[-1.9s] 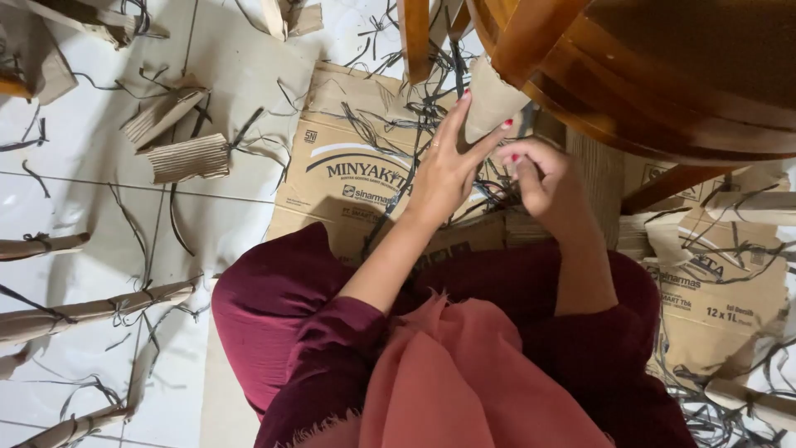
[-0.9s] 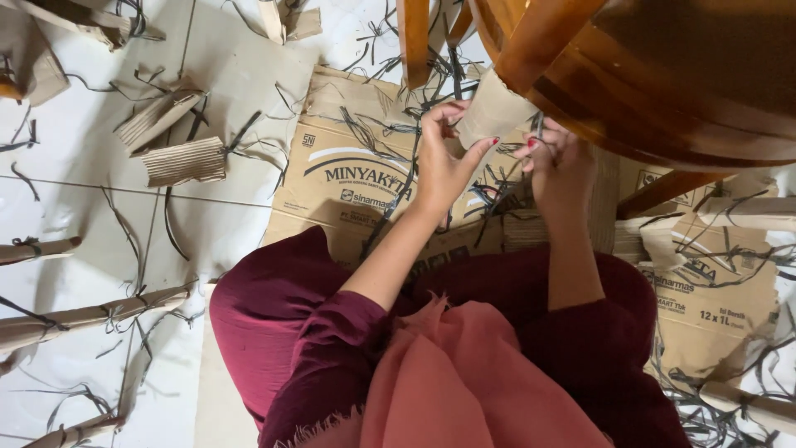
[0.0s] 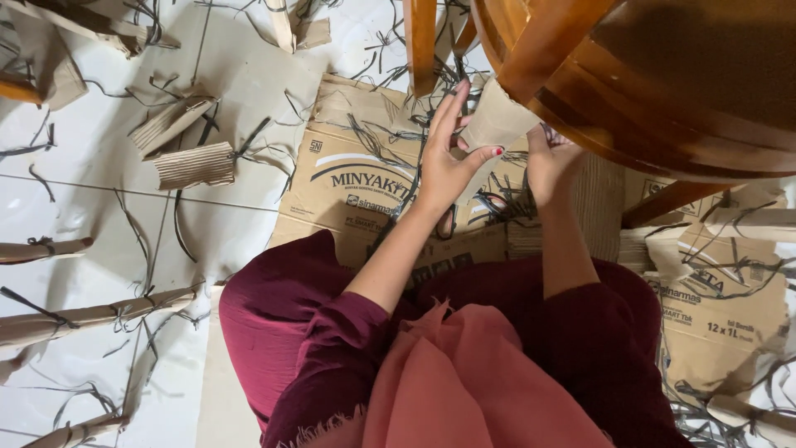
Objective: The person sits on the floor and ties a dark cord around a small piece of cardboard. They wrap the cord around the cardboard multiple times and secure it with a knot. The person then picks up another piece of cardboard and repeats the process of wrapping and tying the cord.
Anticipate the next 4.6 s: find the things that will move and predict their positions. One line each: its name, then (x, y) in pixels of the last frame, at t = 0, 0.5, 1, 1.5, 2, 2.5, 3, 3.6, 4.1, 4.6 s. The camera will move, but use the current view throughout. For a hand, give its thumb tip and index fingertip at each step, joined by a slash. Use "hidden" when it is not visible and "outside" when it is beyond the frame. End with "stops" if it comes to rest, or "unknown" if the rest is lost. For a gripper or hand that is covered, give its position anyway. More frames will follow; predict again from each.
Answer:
dark plastic cord: (547, 132) (512, 153) (472, 131) (473, 137) (493, 153) (494, 148) (467, 127) (478, 122) (486, 123) (486, 131)
brown cardboard sleeve: (498, 124) (500, 121) (493, 109) stops
left hand: (498, 149)/(463, 87) (492, 145)/(452, 94) (463, 126)/(468, 118) (460, 145)/(479, 152) (484, 135)/(495, 126) (492, 141)/(498, 136) (495, 134)/(503, 139) (479, 140)/(474, 121) (480, 129)/(486, 128) (456, 125)/(475, 126)
right hand: (535, 126)/(541, 119) (502, 150)/(499, 126) (477, 130)/(472, 105) (487, 132)/(469, 117) (503, 148)/(480, 142) (466, 172)/(473, 154) (499, 147)/(500, 138) (507, 133)/(491, 124) (504, 133)/(495, 134) (497, 142)/(496, 148)

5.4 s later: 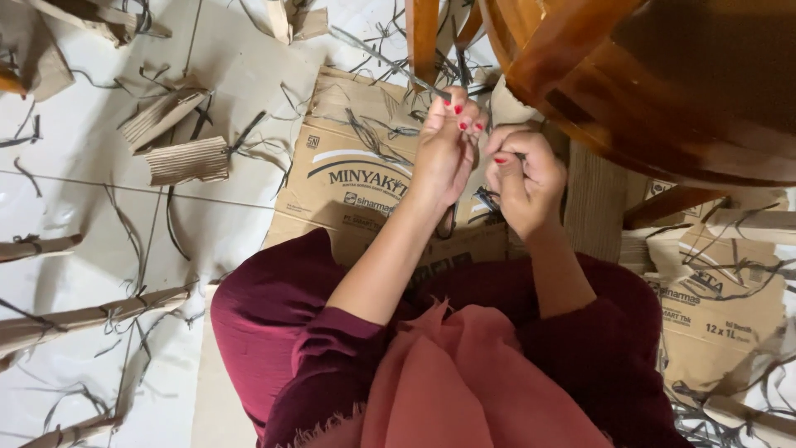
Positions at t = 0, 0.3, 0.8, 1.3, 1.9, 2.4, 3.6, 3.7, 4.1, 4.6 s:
dark plastic cord: (480, 122) (493, 116) (493, 115) (517, 133) (498, 129) (491, 131) (494, 131) (494, 132) (495, 134) (494, 124)
left hand: (468, 110)/(463, 109) (454, 95)/(455, 94) (470, 112)/(480, 100) (511, 127)/(512, 121) (496, 136)/(509, 133) (490, 120)/(496, 123) (487, 141)/(456, 91) (486, 144)/(458, 91) (488, 137)/(480, 112) (468, 89)/(453, 99)
right hand: (504, 148)/(499, 159) (544, 140)/(531, 147) (519, 130)/(516, 142) (512, 152)/(509, 163) (500, 142)/(504, 138) (496, 144)/(495, 139) (494, 136)/(494, 125) (494, 138)/(494, 127) (499, 140)/(494, 134) (528, 163)/(512, 153)

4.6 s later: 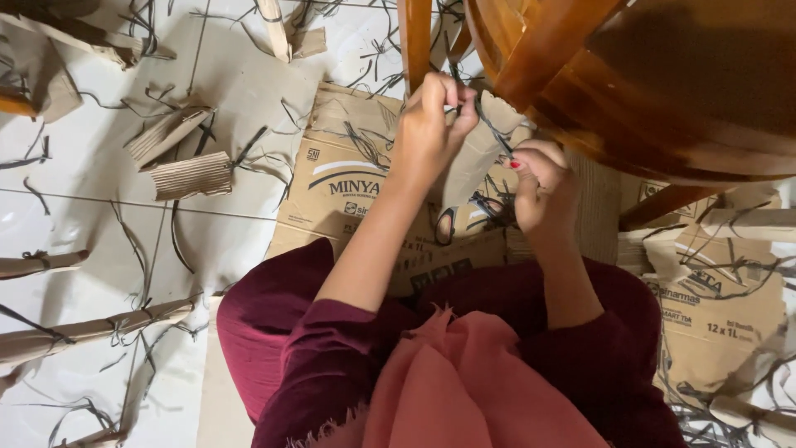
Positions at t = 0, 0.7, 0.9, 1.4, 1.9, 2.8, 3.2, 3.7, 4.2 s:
left hand: (467, 96)/(453, 106) (427, 296)/(431, 273) (446, 300)/(451, 288) (445, 288)/(443, 287) (445, 279)/(441, 284) (449, 225)/(448, 235) (426, 275)/(415, 282) (434, 268)/(425, 265) (433, 277)/(431, 263)
right hand: (526, 166)/(511, 157) (484, 236)/(485, 232) (468, 235)/(465, 234) (423, 230)/(442, 216) (411, 239)/(409, 235) (488, 249)/(486, 248) (483, 209)/(494, 194) (500, 204)/(492, 206) (485, 197)/(483, 195)

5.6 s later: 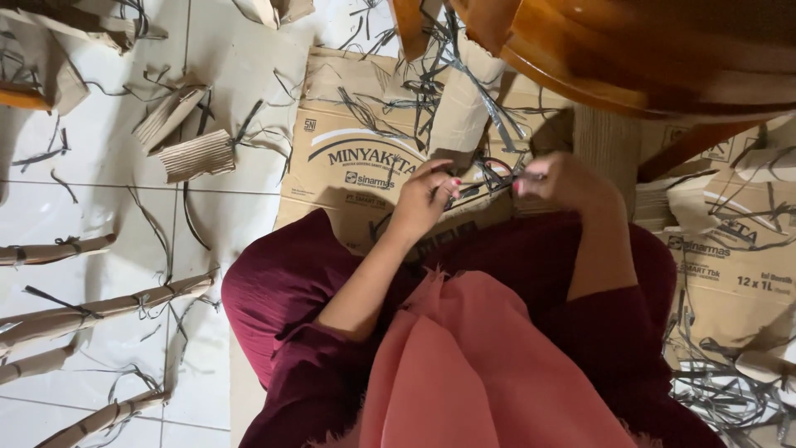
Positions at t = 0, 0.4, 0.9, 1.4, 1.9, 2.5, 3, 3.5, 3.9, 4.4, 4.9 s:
dark plastic cord: (485, 183) (478, 168) (503, 152) (497, 121) (487, 104) (452, 152) (451, 159) (447, 149) (436, 137) stops
left hand: (455, 180)/(454, 195) (437, 167)/(443, 184) (424, 161)/(426, 163) (416, 143)/(415, 133) (420, 112)/(426, 92) (410, 157)/(406, 160) (449, 156)/(465, 152) (446, 153)/(448, 132) (439, 135)/(431, 112) (415, 115)/(410, 95) (431, 128)/(431, 126)
right hand: (520, 187)/(527, 187) (515, 171)/(520, 168) (583, 143)/(580, 144) (553, 110)/(571, 92) (503, 115)/(509, 104) (494, 150)/(502, 147) (454, 176)/(457, 180) (448, 157)/(453, 152) (448, 150)/(439, 151) (451, 153)/(444, 153) (444, 145)/(437, 144)

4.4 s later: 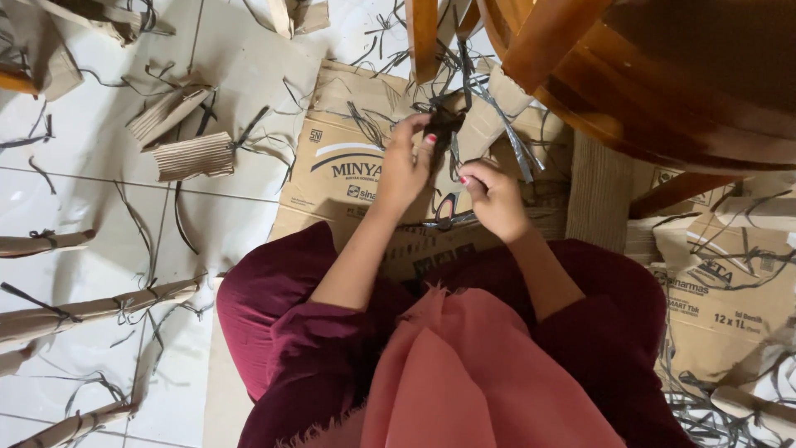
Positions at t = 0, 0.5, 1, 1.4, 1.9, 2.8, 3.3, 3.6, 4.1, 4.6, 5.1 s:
dark plastic cord: (454, 156) (449, 157) (446, 158) (459, 159) (454, 167) (473, 167) (475, 172) (464, 169) (465, 158) (459, 158) (460, 162)
left hand: (433, 135)/(429, 116) (444, 149)/(445, 147) (442, 153)/(450, 157) (426, 149)/(436, 149) (428, 146)/(437, 154) (456, 156)/(455, 156) (471, 160)/(472, 158) (466, 166)/(470, 163) (464, 158)/(463, 148) (454, 170)/(445, 131) (457, 169)/(437, 147)
right hand: (465, 175)/(458, 174) (458, 167)/(451, 165) (452, 167)/(446, 161) (480, 167)/(475, 168) (472, 179)/(468, 187) (483, 175)/(481, 178) (475, 186)/(473, 188) (471, 164)/(467, 169) (471, 166)/(465, 167) (480, 164)/(466, 162) (472, 164)/(466, 168)

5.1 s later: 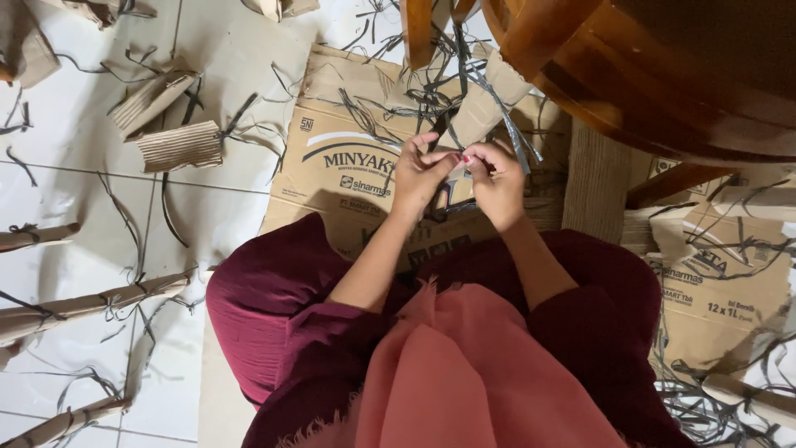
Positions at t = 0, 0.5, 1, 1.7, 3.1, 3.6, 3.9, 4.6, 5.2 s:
dark plastic cord: (458, 152) (458, 152) (465, 149) (469, 139) stops
dark plastic cord: hidden hidden hidden (417, 214) (399, 163) (424, 197) (406, 196) (414, 184) (454, 210)
left hand: (455, 159)/(434, 136) (456, 158)/(433, 142) (443, 146)/(423, 136) (412, 252)/(403, 241) (394, 170)/(392, 148) (413, 210)/(410, 217) (372, 194)/(371, 203) (394, 169)/(403, 176) (408, 189)/(416, 186)
right hand: (470, 154)/(464, 158) (465, 158)/(463, 157) (481, 148)/(491, 154) (433, 218)/(439, 212) (410, 181)/(402, 171) (439, 181)/(439, 176) (431, 170)/(431, 172) (430, 163)/(428, 167) (507, 223)/(513, 221)

